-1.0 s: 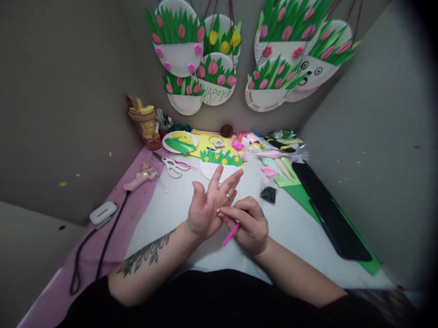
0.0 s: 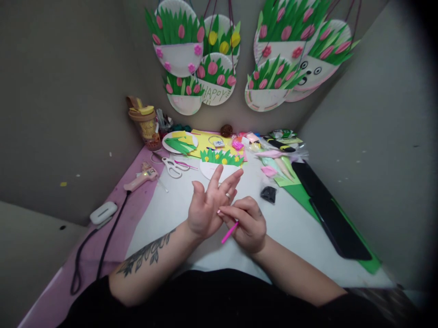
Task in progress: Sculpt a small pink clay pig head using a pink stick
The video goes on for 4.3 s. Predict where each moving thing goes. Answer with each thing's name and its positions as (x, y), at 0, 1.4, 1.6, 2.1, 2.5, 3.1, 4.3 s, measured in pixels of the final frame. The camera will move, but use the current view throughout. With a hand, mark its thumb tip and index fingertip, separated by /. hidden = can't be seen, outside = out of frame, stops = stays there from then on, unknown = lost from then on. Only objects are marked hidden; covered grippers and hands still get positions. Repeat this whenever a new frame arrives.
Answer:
pink sculpting stick: (230, 232) (230, 232) (227, 228) (244, 201) (240, 204) (228, 214) (219, 214)
tiny pale pink clay ball: (218, 211) (221, 222) (217, 258) hidden hidden hidden hidden
left hand: (193, 174)/(224, 164) (200, 176)/(229, 172) (202, 181)/(228, 178) (216, 199)/(216, 200) (213, 221)/(215, 215) (211, 222)/(213, 216) (204, 221)/(205, 214)
right hand: (223, 213)/(220, 208) (229, 213)/(225, 208) (225, 210)/(221, 207) (231, 200)/(231, 202) (243, 206)/(239, 208) (225, 220)/(220, 219) (217, 221)/(214, 221)

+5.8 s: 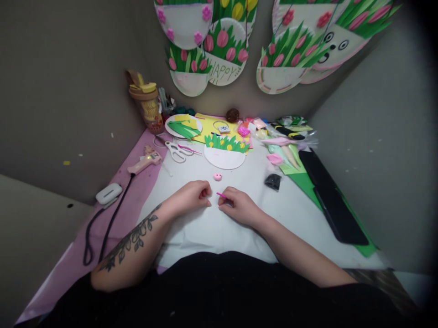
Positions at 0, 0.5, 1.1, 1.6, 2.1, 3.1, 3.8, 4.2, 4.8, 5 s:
pink sculpting stick: (223, 196) (224, 201) (233, 193) (231, 196) (234, 207) (239, 215) (270, 212) (271, 209) (248, 196) (246, 194)
pink clay pig head: (218, 178) (218, 178) (218, 178) (218, 178) (218, 178) (218, 178) (218, 178) (217, 175) (231, 179) (230, 179)
left hand: (208, 203)/(209, 198) (208, 203)/(209, 198) (204, 167)/(220, 174) (201, 169)/(227, 167) (200, 168)/(229, 167) (206, 169)/(233, 169) (212, 180)/(212, 168) (218, 177)/(217, 157) (232, 184)/(226, 153) (231, 184)/(225, 153)
right hand: (222, 206)/(219, 207) (222, 206)/(218, 207) (221, 201)/(222, 202) (221, 199)/(218, 200) (221, 205)/(217, 202) (224, 207)/(222, 201) (250, 196)/(258, 188) (252, 193)/(259, 184) (240, 186)/(238, 180) (239, 186)/(237, 180)

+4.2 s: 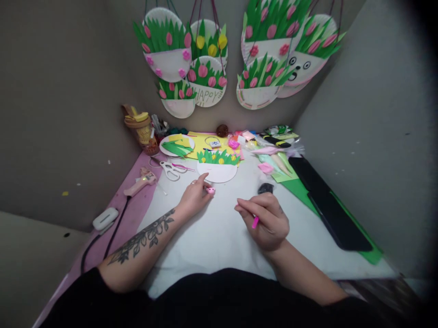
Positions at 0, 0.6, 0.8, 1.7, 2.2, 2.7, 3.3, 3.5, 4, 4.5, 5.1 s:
pink sculpting stick: (255, 222) (236, 210) (235, 208) (232, 209) (231, 209) (231, 208) (236, 215) (232, 215) (233, 215) (247, 195) (267, 168)
pink clay pig head: (211, 190) (221, 194) (220, 194) (220, 195) (220, 195) (220, 195) (219, 193) (218, 193) (219, 193) (217, 191) (216, 172)
left hand: (212, 192)/(209, 173) (222, 200)/(213, 171) (222, 199)/(211, 170) (223, 200)/(212, 170) (222, 201)/(211, 170) (222, 201)/(210, 169) (221, 198)/(204, 167) (221, 199)/(205, 167) (221, 199)/(205, 167) (219, 197)/(200, 167) (220, 177)/(196, 151)
right hand: (239, 207)/(240, 199) (229, 201)/(226, 195) (229, 201)/(225, 195) (231, 200)/(223, 195) (230, 200)/(223, 195) (230, 200)/(223, 195) (230, 204)/(224, 196) stops

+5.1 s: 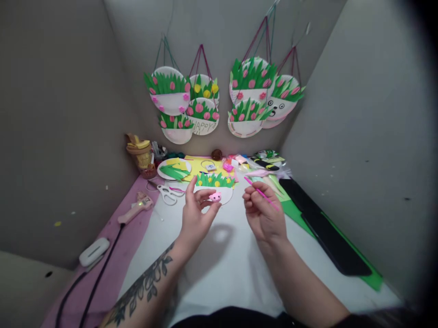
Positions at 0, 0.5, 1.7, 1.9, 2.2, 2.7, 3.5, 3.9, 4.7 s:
pink sculpting stick: (261, 193) (252, 212) (246, 212) (246, 212) (246, 212) (246, 213) (246, 213) (248, 219) (252, 216)
pink clay pig head: (215, 197) (217, 204) stops
left hand: (218, 202)/(196, 177) (220, 211)/(199, 181) stops
right hand: (253, 190)/(254, 184) (243, 209)/(246, 209) (237, 212)/(241, 212) (237, 212)/(240, 212) (236, 213)/(238, 212) (236, 213)/(239, 213) (237, 212)/(240, 212) (238, 219)/(238, 218) (242, 216)/(243, 215)

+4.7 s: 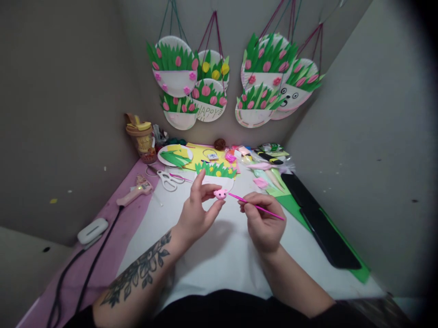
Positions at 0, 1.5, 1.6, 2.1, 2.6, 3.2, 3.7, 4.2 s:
pink sculpting stick: (256, 207) (248, 216) (248, 216) (248, 216) (251, 216) (255, 210) stops
right hand: (246, 206)/(247, 205) (238, 213)/(235, 212) (238, 213)/(235, 211) (237, 213)/(234, 212) (240, 214)/(238, 211) (246, 209)/(242, 209) (245, 211)/(239, 211) (244, 210)/(239, 211)

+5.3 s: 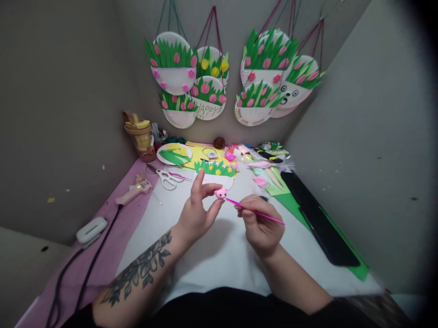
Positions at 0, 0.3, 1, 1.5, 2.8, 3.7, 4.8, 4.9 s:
pink sculpting stick: (255, 212) (251, 214) (250, 214) (249, 214) (250, 215) (253, 218) (249, 219) (249, 219)

